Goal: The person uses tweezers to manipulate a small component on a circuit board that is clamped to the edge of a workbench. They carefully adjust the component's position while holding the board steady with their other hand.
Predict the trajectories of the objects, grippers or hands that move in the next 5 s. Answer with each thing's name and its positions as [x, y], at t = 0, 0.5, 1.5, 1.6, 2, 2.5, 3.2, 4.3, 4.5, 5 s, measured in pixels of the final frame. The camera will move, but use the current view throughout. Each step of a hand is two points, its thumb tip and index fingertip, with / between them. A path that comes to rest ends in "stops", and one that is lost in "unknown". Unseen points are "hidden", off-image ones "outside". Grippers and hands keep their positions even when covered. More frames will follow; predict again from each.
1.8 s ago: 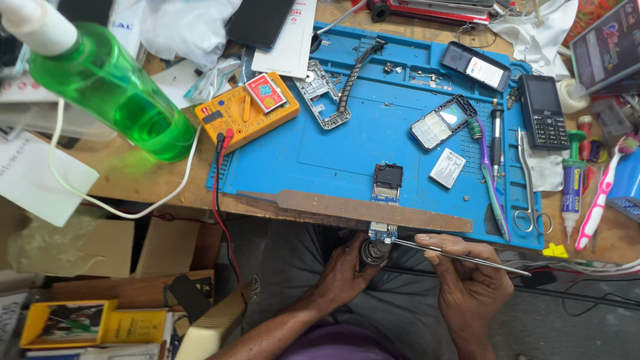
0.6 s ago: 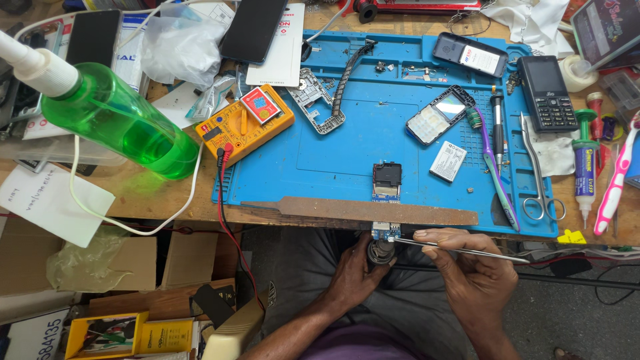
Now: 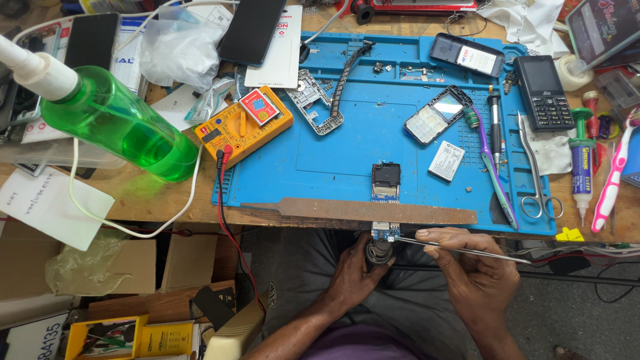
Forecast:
metal tweezers: [462, 251] [460, 250] [461, 251] [461, 251] [459, 255] [456, 252] [460, 251] [456, 253] [456, 254] [446, 257]
right hand: [434, 248]/[445, 239] [432, 248]/[440, 239] [432, 249]/[439, 241] [431, 249]/[439, 241] [425, 256]/[436, 244] [424, 253]/[434, 242] [428, 251]/[439, 240] [426, 253]/[435, 244] [424, 252]/[435, 243] [416, 255]/[419, 246]

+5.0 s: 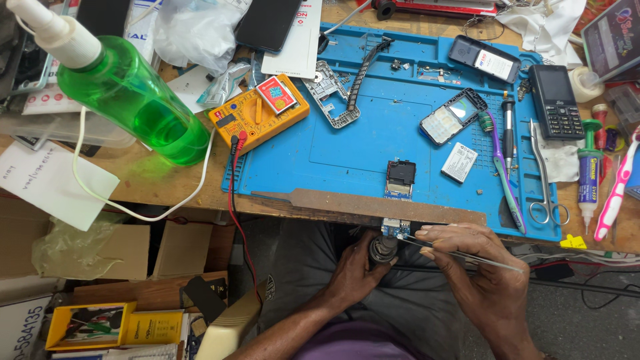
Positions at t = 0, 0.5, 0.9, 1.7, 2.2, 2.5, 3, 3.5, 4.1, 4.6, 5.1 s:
metal tweezers: [461, 255] [458, 252] [457, 253] [526, 181] [530, 172] [518, 194] [510, 185] stops
hot air gun: [383, 250] [383, 251] [384, 251] [379, 262] [377, 262] stops
tiny silver component: [400, 236] [401, 236] [401, 237] [452, 188] [446, 183] stops
left hand: [393, 262]/[386, 235] [391, 263]/[384, 238] [392, 262]/[385, 237] [394, 274]/[385, 256] [394, 273]/[385, 254] [395, 273]/[388, 255] [390, 275]/[382, 255] [391, 272]/[383, 255] stops
right hand: [429, 252]/[435, 243] [426, 252]/[431, 241] [424, 253]/[431, 241] [492, 184]/[507, 176] [494, 179]/[507, 165] [487, 195]/[496, 179] [479, 189]/[485, 174] stops

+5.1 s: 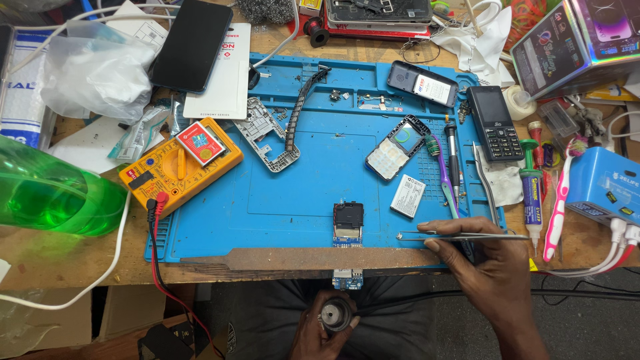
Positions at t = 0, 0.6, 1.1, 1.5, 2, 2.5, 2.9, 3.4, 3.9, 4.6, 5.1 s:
metal tweezers: [464, 236] [462, 256] [461, 256] [462, 254] [462, 264] [469, 247] [465, 235] [465, 233] [461, 232] [463, 226] [469, 232]
hot air gun: [335, 314] [336, 314] [336, 315] [336, 314] [335, 314] [334, 315] [334, 315] [310, 314] stops
left hand: [355, 319]/[347, 300] [356, 321]/[347, 300] [356, 320]/[347, 302] [356, 320]/[347, 300] [355, 319]/[347, 301] [354, 320]/[347, 302] [355, 320]/[345, 302] [339, 318]/[327, 297] stops
right hand: [433, 242]/[440, 228] [430, 253]/[440, 239] [428, 254]/[438, 241] [428, 251]/[437, 240] [429, 256]/[441, 245] [436, 248]/[444, 233] [437, 242]/[443, 223] [435, 240]/[439, 225] [435, 238]/[439, 224] [435, 235]/[437, 225] [441, 239]/[443, 226]

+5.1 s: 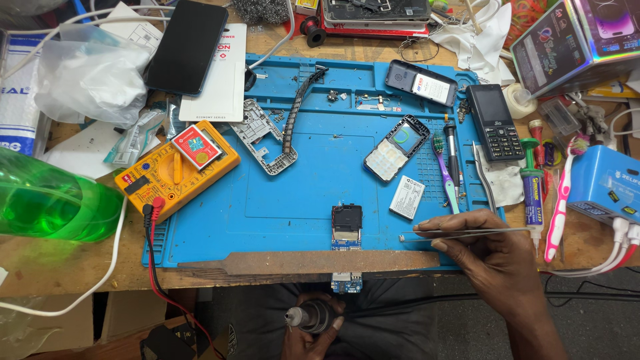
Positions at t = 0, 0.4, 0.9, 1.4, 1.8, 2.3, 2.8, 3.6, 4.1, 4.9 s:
metal tweezers: [468, 233] [476, 234] [470, 229] [464, 230] [495, 231] [426, 236] [400, 233] [504, 248] [468, 255] [464, 251]
hot air gun: [310, 316] [312, 317] [312, 315] [312, 315] [312, 317] [308, 328] [315, 339] [317, 327] [317, 316] [316, 315]
left hand: [339, 319]/[329, 298] [339, 319]/[330, 298] [339, 318]/[329, 298] [339, 319]/[330, 296] [340, 321]/[331, 300] [340, 336]/[329, 313] [343, 349]/[333, 332] [342, 335]/[331, 316] [341, 328]/[332, 306] [342, 325]/[333, 305]
right hand: [440, 240]/[442, 227] [449, 242]/[458, 225] [437, 239]/[441, 219] [434, 241]/[438, 222] [461, 234]/[467, 219] [408, 249]/[404, 233] [396, 251]/[405, 235] [463, 244]/[457, 230] [434, 259]/[432, 244] [436, 256]/[429, 241]

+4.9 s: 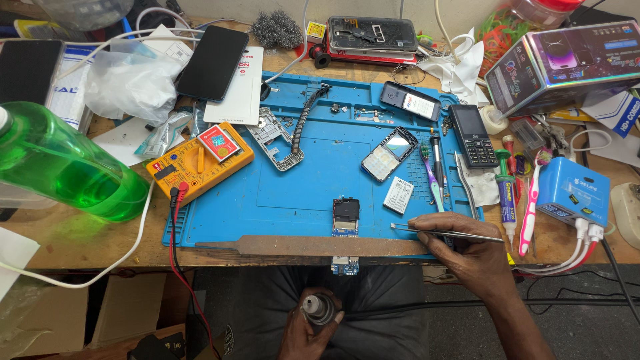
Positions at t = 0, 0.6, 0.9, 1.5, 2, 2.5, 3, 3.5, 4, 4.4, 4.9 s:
metal tweezers: [448, 233] [453, 276] [459, 295] [481, 310] [467, 320] [457, 316] [453, 314] [453, 308] [448, 307] stops
hot air gun: [317, 307] [319, 306] [320, 306] [336, 296] [339, 292] [341, 288] stops
tiny silver component: [393, 226] [404, 228] [411, 233] [416, 251] [396, 276] [387, 285] [385, 283] [383, 285] [378, 283] stops
left hand: [341, 316]/[333, 298] [340, 317]/[333, 298] [339, 317]/[331, 299] [347, 304]/[338, 283] [351, 301]/[344, 279] stops
right hand: [424, 240]/[418, 226] [428, 262]/[426, 250] [427, 276]/[429, 265] [444, 288]/[448, 276] [438, 304]/[447, 298] [429, 309]/[448, 301] [425, 306]/[445, 298] [424, 302]/[449, 293] [419, 302]/[442, 290] [415, 302]/[439, 292] [414, 302]/[436, 292]

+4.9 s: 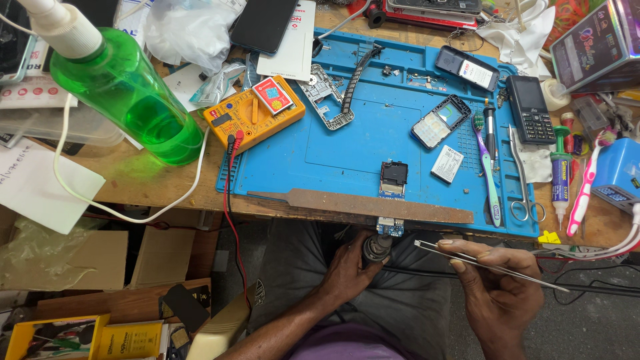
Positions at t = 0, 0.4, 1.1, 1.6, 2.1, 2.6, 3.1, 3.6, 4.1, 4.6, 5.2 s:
metal tweezers: [491, 267] [490, 266] [488, 264] [478, 257] [479, 238] [481, 245] [479, 246] [478, 246] [476, 246] [467, 247] [463, 249]
tiny silver component: [417, 242] [417, 242] [416, 241] [408, 237] [412, 237] [409, 235] [407, 235] [406, 236] [404, 236] [397, 235] [396, 235]
right hand: [458, 262]/[485, 253] [458, 261]/[484, 250] [456, 260]/[480, 248] [448, 255]/[470, 243] [456, 241]/[477, 227] [451, 245]/[476, 233] [449, 246]/[473, 234] [445, 246]/[469, 236] [445, 246]/[466, 235] [435, 246]/[452, 235] [433, 247]/[449, 235]

